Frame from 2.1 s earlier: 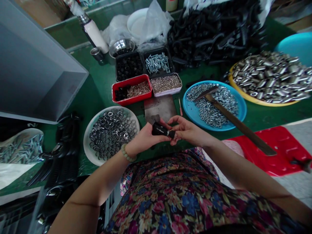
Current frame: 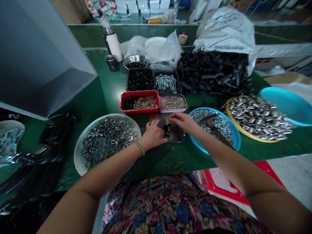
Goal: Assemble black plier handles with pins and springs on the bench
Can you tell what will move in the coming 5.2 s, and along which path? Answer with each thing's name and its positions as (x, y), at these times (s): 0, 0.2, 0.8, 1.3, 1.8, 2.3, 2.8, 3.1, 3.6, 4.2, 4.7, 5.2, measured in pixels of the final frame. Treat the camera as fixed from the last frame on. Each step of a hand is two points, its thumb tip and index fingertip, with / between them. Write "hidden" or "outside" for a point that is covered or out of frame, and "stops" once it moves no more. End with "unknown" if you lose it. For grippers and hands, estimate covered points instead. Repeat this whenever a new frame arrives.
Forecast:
black plier handle with metal fitting: (166, 129) (166, 130) (166, 129) (167, 130) (167, 131) (170, 123) (163, 120) (171, 128) (168, 133) (169, 130) (173, 135) (159, 133)
wooden-handled hammer: (221, 136) (221, 136) (213, 127) (184, 127) (191, 125) (218, 129) (229, 139) stops
silver coil spring: hidden hidden hidden hidden hidden hidden hidden (198, 119) (176, 132) (179, 129) (170, 118) (157, 117)
left hand: (166, 137)/(164, 123) (166, 137)/(164, 124) (166, 137)/(164, 124) (166, 136)/(165, 123) (165, 136)/(164, 124) (167, 115)/(174, 118) (172, 120)/(163, 114) (178, 134)/(171, 119) (177, 136)/(174, 120) (179, 133)/(177, 123) (177, 124)/(175, 122) (160, 121)/(157, 125)
right hand: (169, 118)/(168, 119) (170, 124)/(170, 125) (209, 128)/(210, 123) (186, 129)/(182, 124) (183, 129)/(177, 123) (221, 119)/(221, 117) (242, 111)/(246, 111) (202, 122)/(203, 118) (178, 129)/(180, 132) (182, 123)/(185, 126) (204, 78)/(204, 83) (217, 71)/(215, 70)

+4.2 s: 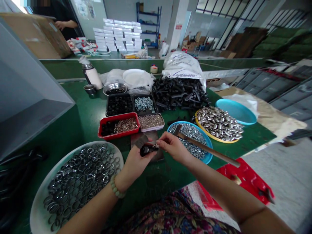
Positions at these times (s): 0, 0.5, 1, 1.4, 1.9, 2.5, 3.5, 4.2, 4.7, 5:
black plier handle with metal fitting: (146, 150) (150, 154) (137, 155) (146, 169) (145, 177) (144, 177) (137, 155) (140, 153) (146, 154) (148, 154)
wooden-handled hammer: (201, 146) (201, 146) (201, 146) (201, 146) (201, 146) (201, 146) (201, 146) (201, 146) (189, 142) (171, 142)
curved black plier handle: hidden hidden (184, 98) (165, 149) (169, 178) (159, 168) (141, 143) (147, 142) (150, 142) (150, 140)
silver coil spring: (156, 147) (147, 137) (135, 139) (146, 150) (149, 155) (146, 153) (149, 149) (151, 148) (151, 148) (152, 145)
left hand: (155, 152)/(153, 142) (152, 143)/(152, 141) (137, 143)/(135, 147) (147, 153)/(143, 159) (150, 161)/(147, 166) (148, 156)/(144, 156) (124, 123)/(122, 124) (139, 143)/(142, 144) (144, 145)/(144, 146) (146, 146)/(146, 148)
right hand: (156, 141)/(160, 143) (170, 100)/(172, 103) (179, 93)/(178, 92) (168, 150)/(161, 148) (154, 151)/(158, 162) (154, 140)/(151, 152) (155, 140)/(153, 141) (161, 144)/(159, 138) (184, 140)/(185, 136) (175, 144)/(171, 138)

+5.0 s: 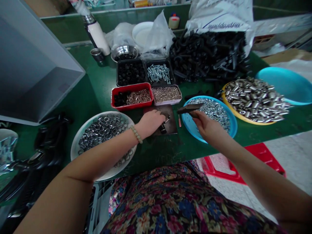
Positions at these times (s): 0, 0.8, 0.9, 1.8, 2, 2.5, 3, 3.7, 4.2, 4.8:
black plier handle with metal fitting: (162, 128) (162, 127) (162, 127) (155, 124) (156, 124) (156, 126) (160, 121) (158, 123) stops
wooden-handled hammer: (197, 117) (200, 112) (218, 124) stops
curved black plier handle: (165, 114) (160, 113) (157, 114) (166, 126) (166, 127) (166, 128) stops
left hand: (160, 120)/(160, 122) (157, 130)/(160, 122) (156, 128)/(160, 122) (164, 89)/(163, 91) (164, 87)/(162, 90) (162, 106)/(160, 108) (161, 121)/(158, 122) (161, 128)/(158, 128) stops
right hand: (194, 120)/(190, 113) (197, 117)/(196, 108) (204, 117)/(206, 109) (169, 106)/(167, 107) (169, 112)/(168, 113) (167, 112)/(167, 113) (170, 116)/(169, 117) (166, 113)/(165, 113) (167, 116)/(165, 115) (168, 112)/(166, 111)

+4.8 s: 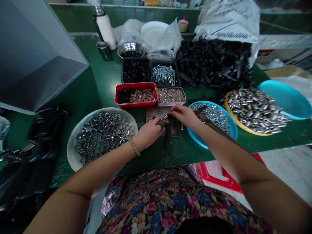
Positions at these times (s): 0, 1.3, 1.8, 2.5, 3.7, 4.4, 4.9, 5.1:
wooden-handled hammer: (219, 131) (213, 123) (185, 115) (196, 120) (195, 123) (195, 123) (189, 126) (195, 126)
left hand: (162, 129)/(160, 128) (162, 129)/(160, 129) (162, 130)/(161, 128) (160, 112)/(155, 109) (166, 116)/(166, 115) (167, 122)/(165, 122) (164, 128)/(163, 126) (158, 136)/(160, 126)
right hand: (171, 113)/(170, 112) (210, 124)/(212, 117) (186, 122)/(182, 111) (186, 126)/(181, 113) (194, 128)/(190, 120) (193, 129)/(190, 122) (189, 131)/(186, 123) (188, 133)/(185, 118)

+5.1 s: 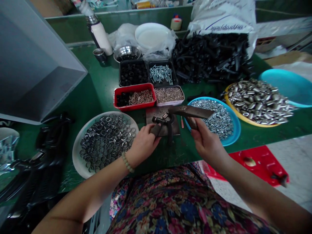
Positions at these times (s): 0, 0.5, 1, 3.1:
black plier handle with metal fitting: (158, 124) (156, 129) (158, 126) (155, 138)
wooden-handled hammer: (193, 124) (201, 118) (224, 134) hidden
curved black plier handle: (170, 129) (168, 131) (170, 125) (163, 129)
left hand: (158, 136)/(159, 126) (144, 122)/(143, 117) (129, 94)/(132, 97) (155, 160)/(157, 155)
right hand: (187, 131)/(183, 116) (200, 126)/(199, 113) (168, 130)/(174, 131) (161, 133)/(165, 130)

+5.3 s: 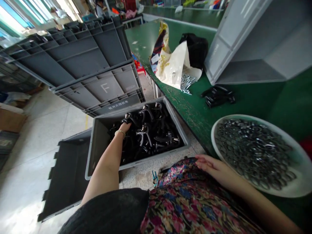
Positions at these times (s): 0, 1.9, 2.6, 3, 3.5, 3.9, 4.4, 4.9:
black plier handle with metal fitting: (126, 122) (130, 118) (131, 130) hidden hidden hidden hidden hidden
curved black plier handle: (133, 121) (136, 119) (137, 131) hidden hidden hidden hidden hidden
left hand: (134, 123)/(133, 123) (137, 116)/(134, 115) (134, 138)/(135, 134) unknown
right hand: (198, 163)/(193, 158) (200, 173)/(196, 169) (200, 174)/(194, 168) (305, 208)/(277, 191) outside outside outside outside

